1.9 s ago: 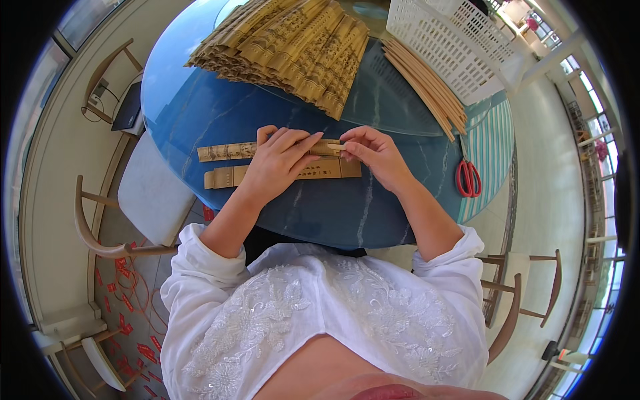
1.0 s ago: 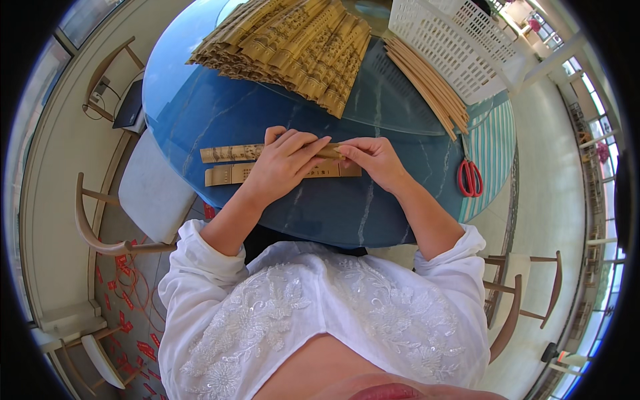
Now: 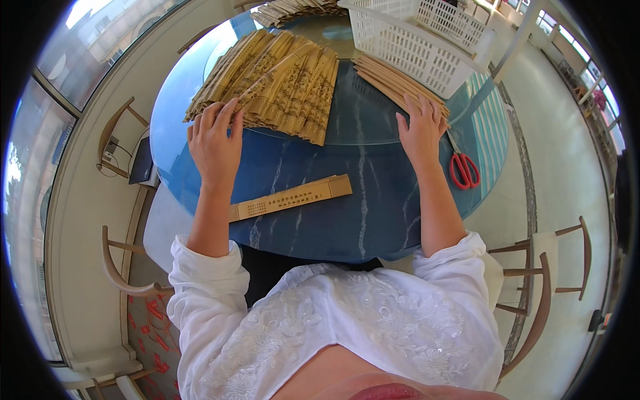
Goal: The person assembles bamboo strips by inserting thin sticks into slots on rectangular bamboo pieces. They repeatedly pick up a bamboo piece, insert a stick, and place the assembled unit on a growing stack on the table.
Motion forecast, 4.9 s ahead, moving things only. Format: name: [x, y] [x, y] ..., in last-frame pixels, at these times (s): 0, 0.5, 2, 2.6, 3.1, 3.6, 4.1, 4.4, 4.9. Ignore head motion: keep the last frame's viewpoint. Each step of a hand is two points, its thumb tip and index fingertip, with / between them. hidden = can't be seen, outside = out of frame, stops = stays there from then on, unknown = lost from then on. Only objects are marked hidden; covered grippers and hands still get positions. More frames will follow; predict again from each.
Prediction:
printed brown paper sleeve: [258, 82] [239, 63] hidden hidden hidden hidden hidden hidden hidden
printed brown paper sleeve: hidden hidden [265, 199] [277, 201] [278, 200] [273, 202] [267, 200] [264, 204] [278, 193]
thin wooden stick: hidden hidden [391, 65] [389, 91] [397, 104] [412, 97] [413, 99] [432, 144] [435, 145]
left hand: [239, 112]/[234, 100] [243, 76]/[232, 72] [311, 200]/[312, 189] [282, 208]/[274, 188] [270, 210]/[266, 194] [261, 208]/[261, 199] [254, 200]/[250, 195] [252, 202]/[249, 200] [271, 203]/[263, 186]
right hand: [400, 116]/[407, 96] [417, 118]/[420, 117] [415, 101]/[411, 92] [408, 101]/[406, 92] [403, 110]/[394, 92] [410, 110]/[402, 97] [407, 109]/[400, 98] [448, 117]/[454, 97] [402, 111]/[389, 109]

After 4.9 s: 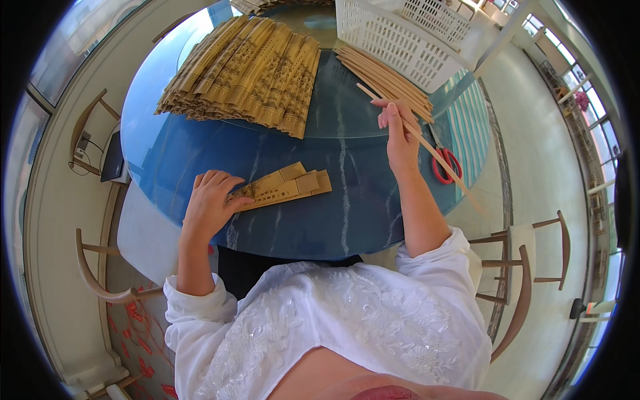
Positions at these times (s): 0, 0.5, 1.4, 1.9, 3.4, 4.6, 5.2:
printed brown paper sleeve: [255, 188] [253, 190] [242, 202] [241, 200] [246, 202] [239, 202] [238, 202]
small stack of flat paper sleeves: [272, 194] [272, 194] [272, 194] [272, 194] [265, 203] [245, 200] [245, 200]
thin wooden stick: [422, 141] [398, 124] [374, 116] [369, 121] [364, 126] [359, 130] [361, 131]
left hand: [248, 200]/[239, 181] [245, 205]/[245, 187] [298, 186]/[299, 164] [296, 185]/[299, 162] [294, 195]/[296, 186] [293, 194]/[293, 189] [294, 188]/[292, 183]
right hand: [389, 105]/[375, 102] [359, 113]/[355, 114] [378, 107]/[368, 105] [369, 112]/[360, 113] [358, 119]/[352, 123] [354, 126]/[349, 127] [357, 127]/[350, 131]

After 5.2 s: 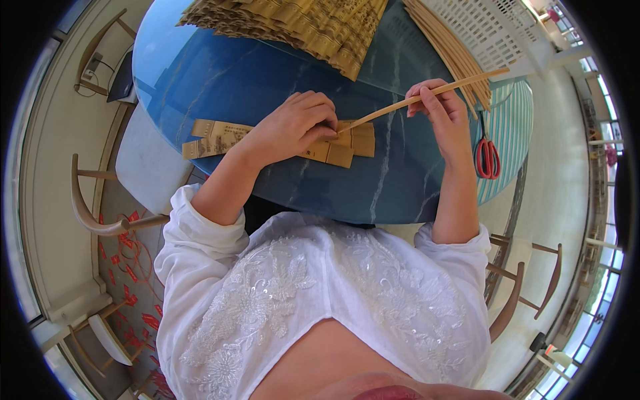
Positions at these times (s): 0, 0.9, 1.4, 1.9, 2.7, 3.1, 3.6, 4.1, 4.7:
printed brown paper sleeve: [260, 137] [259, 137] [258, 142] [264, 142] [243, 126] [272, 92] [275, 94] [276, 94] [283, 100]
thin wooden stick: [425, 95] [421, 96] [423, 96] [425, 109] [362, 102] [396, 81] [364, 95] [363, 94] [360, 109]
left hand: [331, 134]/[329, 127] [328, 140]/[331, 132] [330, 136]/[328, 129] [333, 129]/[331, 121] [321, 107]/[323, 93] [317, 105]/[309, 71] [316, 106]/[316, 76] [317, 105]/[316, 76] [326, 117]/[328, 89]
right hand: [422, 89]/[412, 90] [413, 93]/[406, 96] [412, 97]/[403, 97] [403, 114]/[397, 109] [428, 98]/[426, 93] [480, 90]/[471, 83] [396, 104]/[393, 89] [395, 103]/[398, 96] [366, 119]/[366, 109]

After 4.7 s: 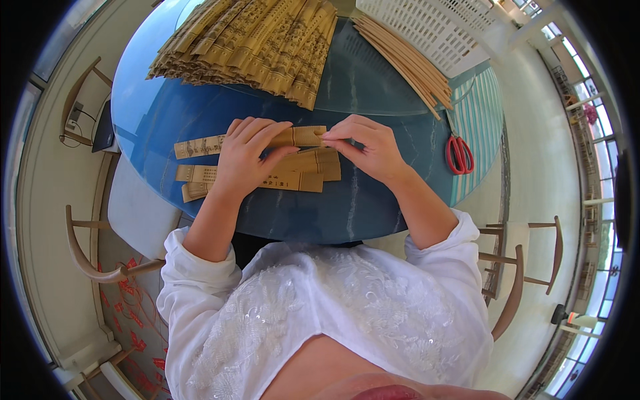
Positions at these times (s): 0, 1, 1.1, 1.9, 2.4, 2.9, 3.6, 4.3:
thin wooden stick: hidden [396, 55] [396, 55] [401, 98] [334, 109] [330, 106] [315, 112] [318, 123]
left hand: [292, 149]/[289, 122] [280, 140]/[274, 114] [281, 139]/[275, 114] [283, 138]/[274, 113] [283, 137]/[273, 113] [282, 136]/[271, 111] [284, 136]/[274, 113] [288, 142]/[284, 118]
right hand: [328, 144]/[326, 135] [422, 84]/[425, 84] [423, 82]/[426, 81] [474, 90]/[459, 86] [382, 97]/[372, 93] [397, 93]/[399, 84] [345, 122]/[340, 102] [332, 134]/[325, 114]

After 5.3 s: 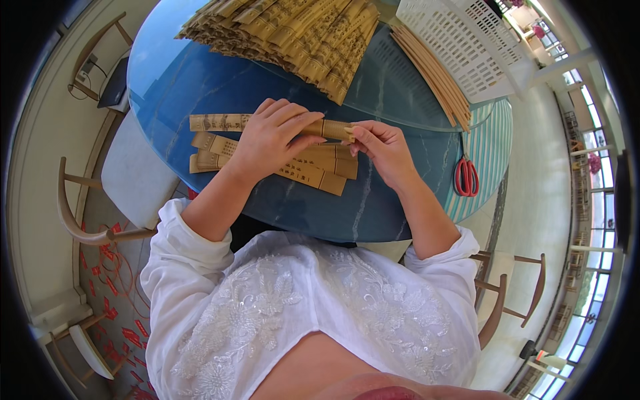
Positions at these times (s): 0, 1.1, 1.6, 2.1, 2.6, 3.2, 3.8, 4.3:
printed brown paper sleeve: [272, 124] [343, 68] [305, 7] [310, 20] hidden hidden hidden hidden
thin wooden stick: hidden hidden hidden hidden hidden hidden [447, 75] [409, 96]
left hand: [316, 142]/[320, 114] [285, 86]/[296, 66] [289, 24]/[306, 0] [321, 41]/[322, 26] [290, 170]/[293, 149] [286, 178]/[289, 156] [288, 150]/[288, 140] [283, 150]/[282, 135]
right hand: [354, 129]/[342, 128] [436, 90]/[422, 85] [419, 92]/[419, 85] [430, 104]/[438, 97] [438, 106]/[443, 105] [446, 100]/[447, 101] [484, 103]/[481, 99] [487, 108]/[474, 105]

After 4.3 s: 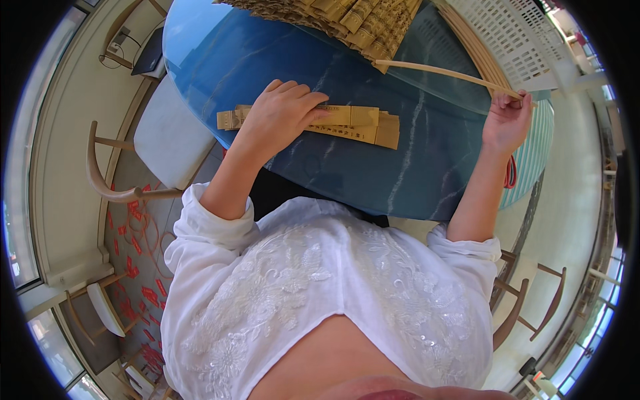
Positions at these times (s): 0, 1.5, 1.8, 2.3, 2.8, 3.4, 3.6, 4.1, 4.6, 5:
printed brown paper sleeve: [308, 114] [293, 121] [291, 121] [291, 121] [285, 127] [278, 127] [280, 127] [280, 125] [284, 122] [320, 89]
thin wooden stick: [453, 74] [454, 103] [452, 102] [449, 99] [436, 97] [428, 97] [433, 91] [438, 94] [403, 92] [419, 81]
left hand: [324, 114]/[323, 100] [359, 123]/[360, 116] [359, 118]/[357, 113] [360, 110]/[358, 103] [353, 96]/[347, 93] [353, 93]/[344, 92] [350, 96]/[343, 94] [352, 94]/[344, 94] [356, 92]/[349, 92] [356, 94]/[353, 70]
right hand: [530, 98]/[518, 92] [516, 88]/[503, 92] [514, 87]/[502, 90] [515, 90]/[501, 92] [500, 85]/[485, 87] [493, 83]/[479, 85] [503, 84]/[489, 86] [507, 87]/[494, 87] [463, 81]/[449, 81] [466, 78]/[452, 76]

